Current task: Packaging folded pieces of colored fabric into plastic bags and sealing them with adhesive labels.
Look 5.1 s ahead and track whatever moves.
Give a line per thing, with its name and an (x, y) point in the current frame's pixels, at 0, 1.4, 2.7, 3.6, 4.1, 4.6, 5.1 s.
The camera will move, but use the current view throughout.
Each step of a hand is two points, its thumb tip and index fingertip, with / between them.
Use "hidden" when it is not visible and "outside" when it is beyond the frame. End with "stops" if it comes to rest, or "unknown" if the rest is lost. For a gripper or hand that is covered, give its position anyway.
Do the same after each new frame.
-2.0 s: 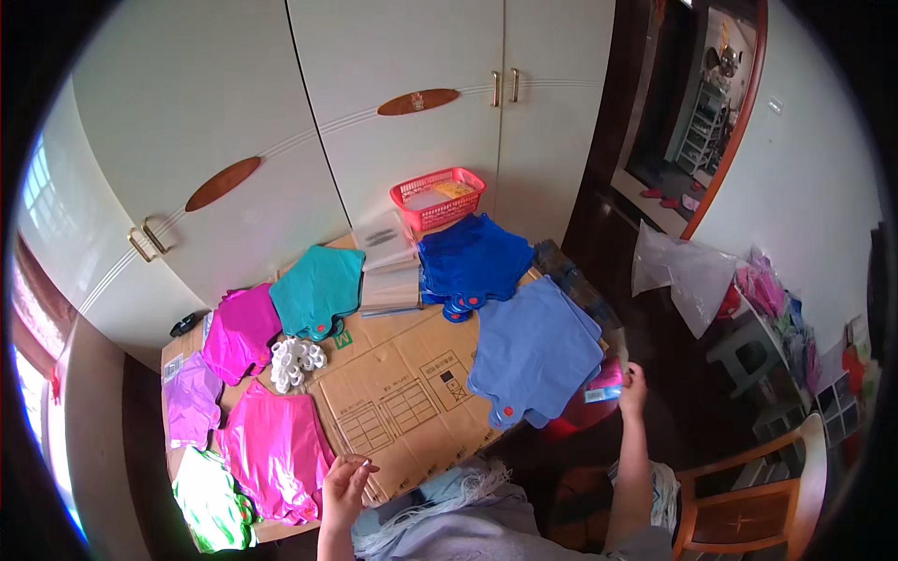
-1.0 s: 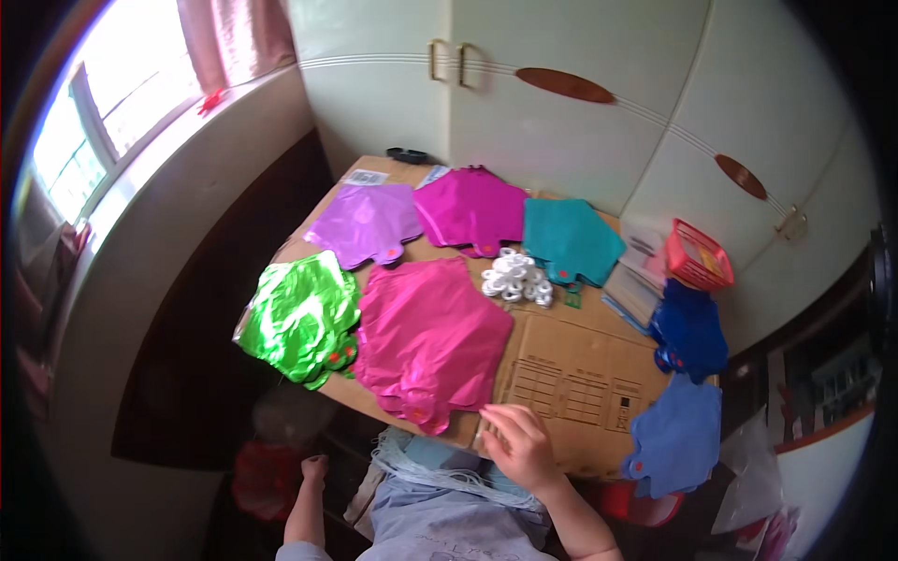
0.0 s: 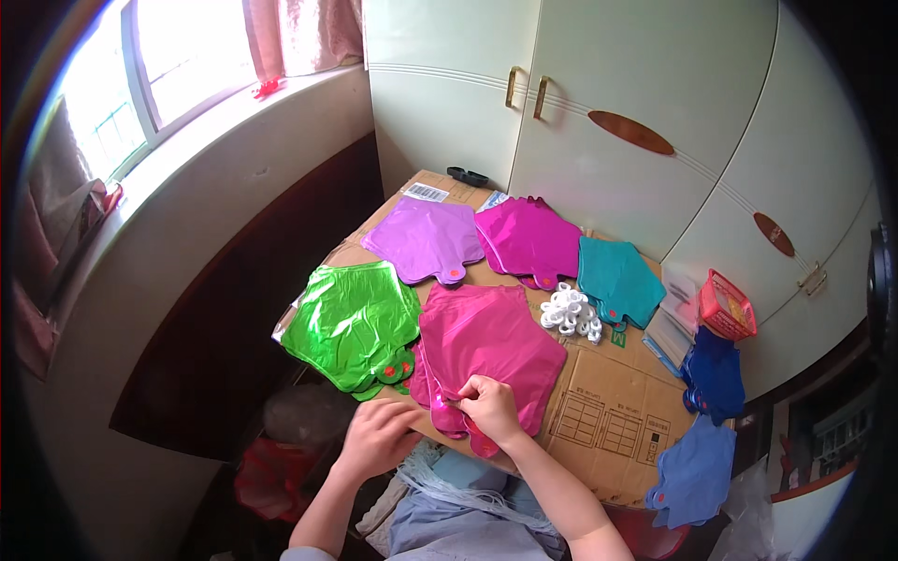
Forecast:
pink foil star sheet: (491, 358) (694, 376) (627, 425) stops
light blue foil star sheet: (695, 470) (695, 470) (695, 470) (695, 470) (707, 469) (713, 489) (776, 447)
left hand: (418, 435)/(420, 414) (446, 412)/(449, 395) (623, 370)/(614, 366) (630, 442)/(649, 417) (647, 470)/(669, 460) (650, 467)/(663, 476) (647, 472)/(664, 478)
right hand: (456, 399)/(462, 394) (730, 375)/(728, 364) (571, 461)/(597, 425) (659, 470)/(665, 468) (674, 464)/(672, 470) (742, 512)/(739, 508) (824, 408)/(825, 410)

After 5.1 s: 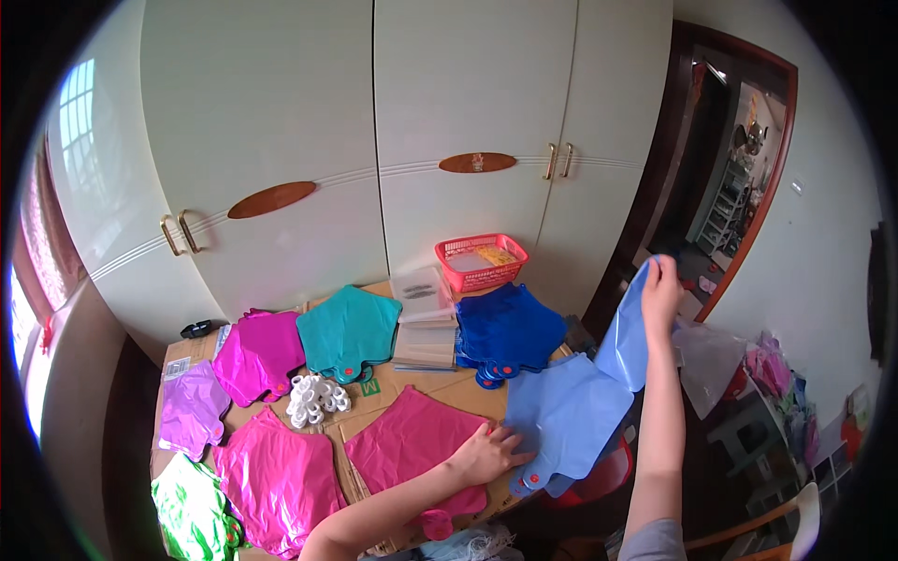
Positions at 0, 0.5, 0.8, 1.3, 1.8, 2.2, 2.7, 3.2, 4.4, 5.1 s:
light blue foil star sheet: (629, 334) (574, 247) (512, 313) (511, 313) (537, 308) (618, 211) (359, 314) (336, 320) hidden (261, 322)
dark blue foil star sheet: (509, 331) (509, 331) (509, 331) (485, 334) (521, 311) (571, 239) (422, 293) (283, 346) hidden hidden
teal foil star sheet: (348, 331) (348, 331) (348, 331) (348, 331) (348, 331) (348, 331) (348, 331) (348, 331) (393, 265) (318, 294)
left hand: (507, 461)/(532, 451) (513, 466)/(534, 454) (502, 437)/(507, 418) (472, 358)/(473, 337) (476, 368)/(482, 358) (478, 362)/(479, 350) (306, 357)/(308, 357) (318, 364)/(322, 357) (335, 365)/(335, 346) (254, 388)/(250, 377)
right hand: (654, 259)/(658, 257) (553, 270)/(553, 264) (494, 356)/(495, 350) (484, 347)/(493, 341) (550, 310)/(551, 310) (583, 223)/(583, 212) (337, 353)/(341, 352) (336, 355)/(342, 352) (425, 250)/(427, 251) (263, 362)/(267, 363)

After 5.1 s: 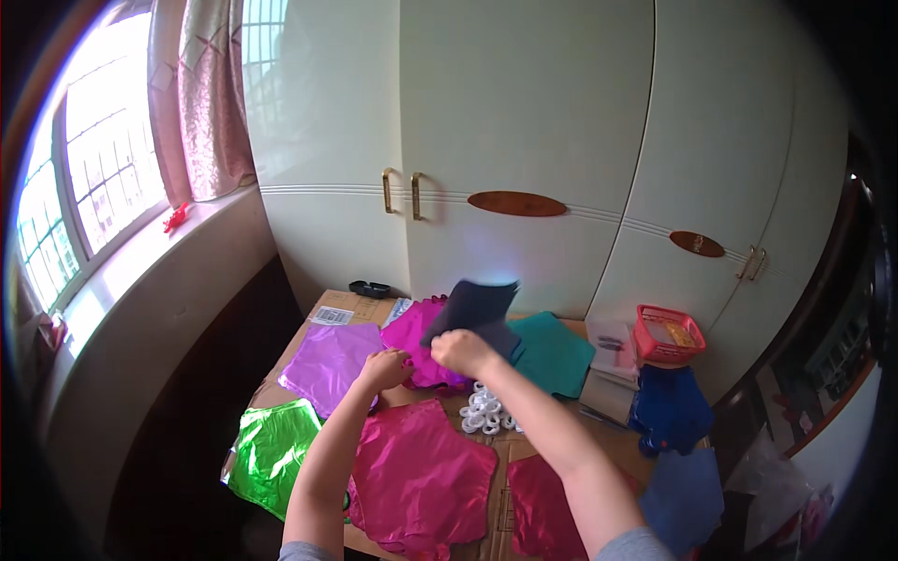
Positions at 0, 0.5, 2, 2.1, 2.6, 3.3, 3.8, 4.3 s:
light blue foil star sheet: (474, 320) (450, 339) hidden (510, 223) (346, 352) (340, 360) stops
teal foil star sheet: (526, 313) (474, 312) hidden hidden (414, 355) (406, 359) stops
magenta foil star sheet: (414, 334) (414, 334) (532, 248) (498, 248) (418, 317) (336, 388) stops
lavender foil star sheet: (331, 363) (331, 363) (331, 363) (331, 363) (331, 363) (331, 363) (331, 363) (336, 400)
left hand: (411, 371)/(408, 358) (405, 378)/(405, 369) (426, 375)/(412, 349) (412, 363)/(394, 341) (316, 388)/(305, 372) (317, 405)/(317, 399) (321, 405)/(326, 395) (318, 396)/(309, 394)
right hand: (442, 354)/(445, 356) (432, 375)/(432, 373) (544, 247)/(545, 242) (490, 252)/(486, 242) (345, 396)/(348, 397) (338, 397)/(341, 392) stops

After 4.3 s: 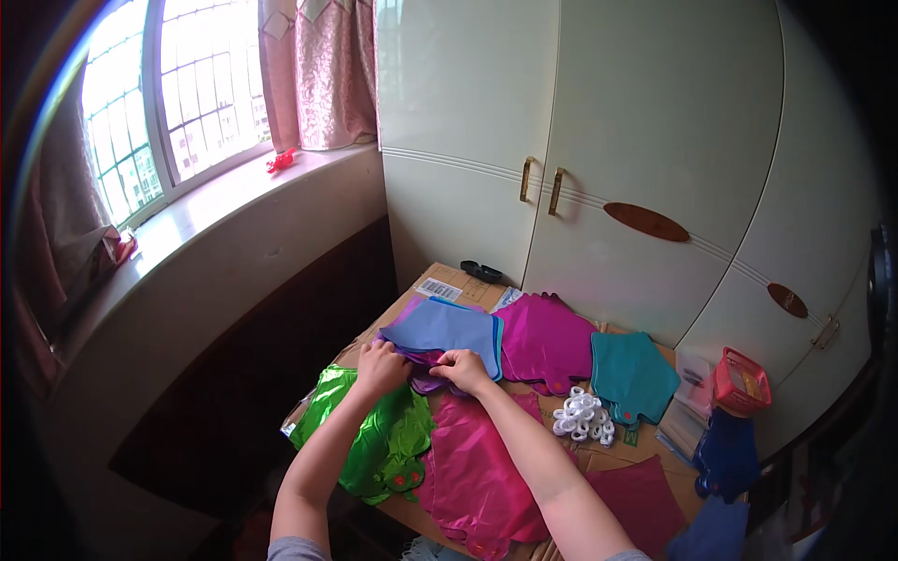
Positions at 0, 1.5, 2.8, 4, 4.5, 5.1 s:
light blue foil star sheet: (442, 332) (377, 414) (368, 418) (650, 540) (630, 514) (612, 516)
teal foil star sheet: (498, 348) (442, 416) (435, 418) hidden hidden hidden
magenta foil star sheet: (424, 358) hidden (354, 450) hidden hidden hidden
lavender foil star sheet: (425, 373) hidden (355, 457) hidden hidden hidden
green foil star sheet: (373, 438) (373, 438) (373, 438) (707, 510) (683, 489) hidden
left hand: (412, 366)/(401, 361) (374, 399)/(372, 367) (337, 466)/(322, 451) (617, 548)/(620, 515) (579, 548)/(584, 553) (574, 544)/(578, 544)
right hand: (430, 370)/(438, 366) (383, 482)/(386, 478) (364, 465)/(366, 460) outside outside (650, 496)/(664, 473)

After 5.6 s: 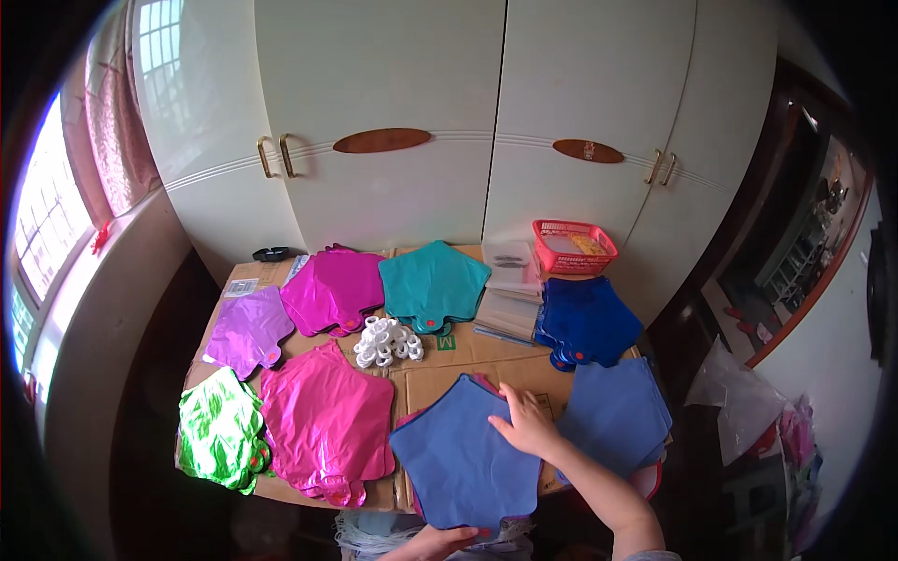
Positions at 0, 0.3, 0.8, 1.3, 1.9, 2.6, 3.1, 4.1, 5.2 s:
light blue foil star sheet: (466, 453) (470, 463) (474, 463) (473, 461) (472, 451) (467, 440) (468, 442) (486, 445) (476, 445)
left hand: (471, 528)/(477, 513) (468, 518)/(492, 517) (472, 523)/(481, 528) (467, 509)/(488, 517) (474, 503)/(488, 513) (475, 506)/(472, 518) (444, 503)/(452, 495) (436, 481)/(425, 476) (422, 435)/(407, 433)
right hand: (491, 418)/(504, 384) (497, 423)/(508, 391) (463, 380)/(476, 388) (462, 382)/(473, 388) (462, 373)/(473, 374) (458, 451)/(456, 432) (458, 451)/(456, 431) (451, 459)/(449, 420) (450, 458)/(447, 419)

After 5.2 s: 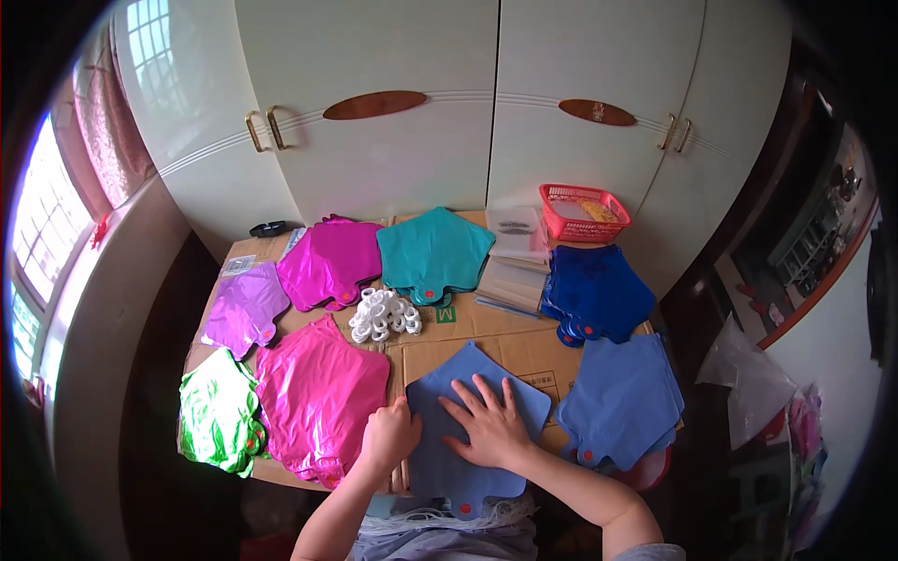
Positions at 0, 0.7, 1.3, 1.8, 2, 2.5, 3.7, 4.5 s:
left hand: (418, 415)/(403, 412) (458, 449)/(445, 440) (465, 453)/(448, 440) (472, 452)/(448, 429) (473, 450)/(449, 429) (440, 440)/(423, 410) (458, 443)/(449, 433) (440, 450)/(447, 405)
right hand: (447, 439)/(445, 398) (454, 442)/(450, 403) (465, 429)/(463, 400) (480, 424)/(471, 406) (471, 420)/(459, 399) (461, 418)/(445, 397) (456, 419)/(448, 394) (467, 405)/(473, 401)

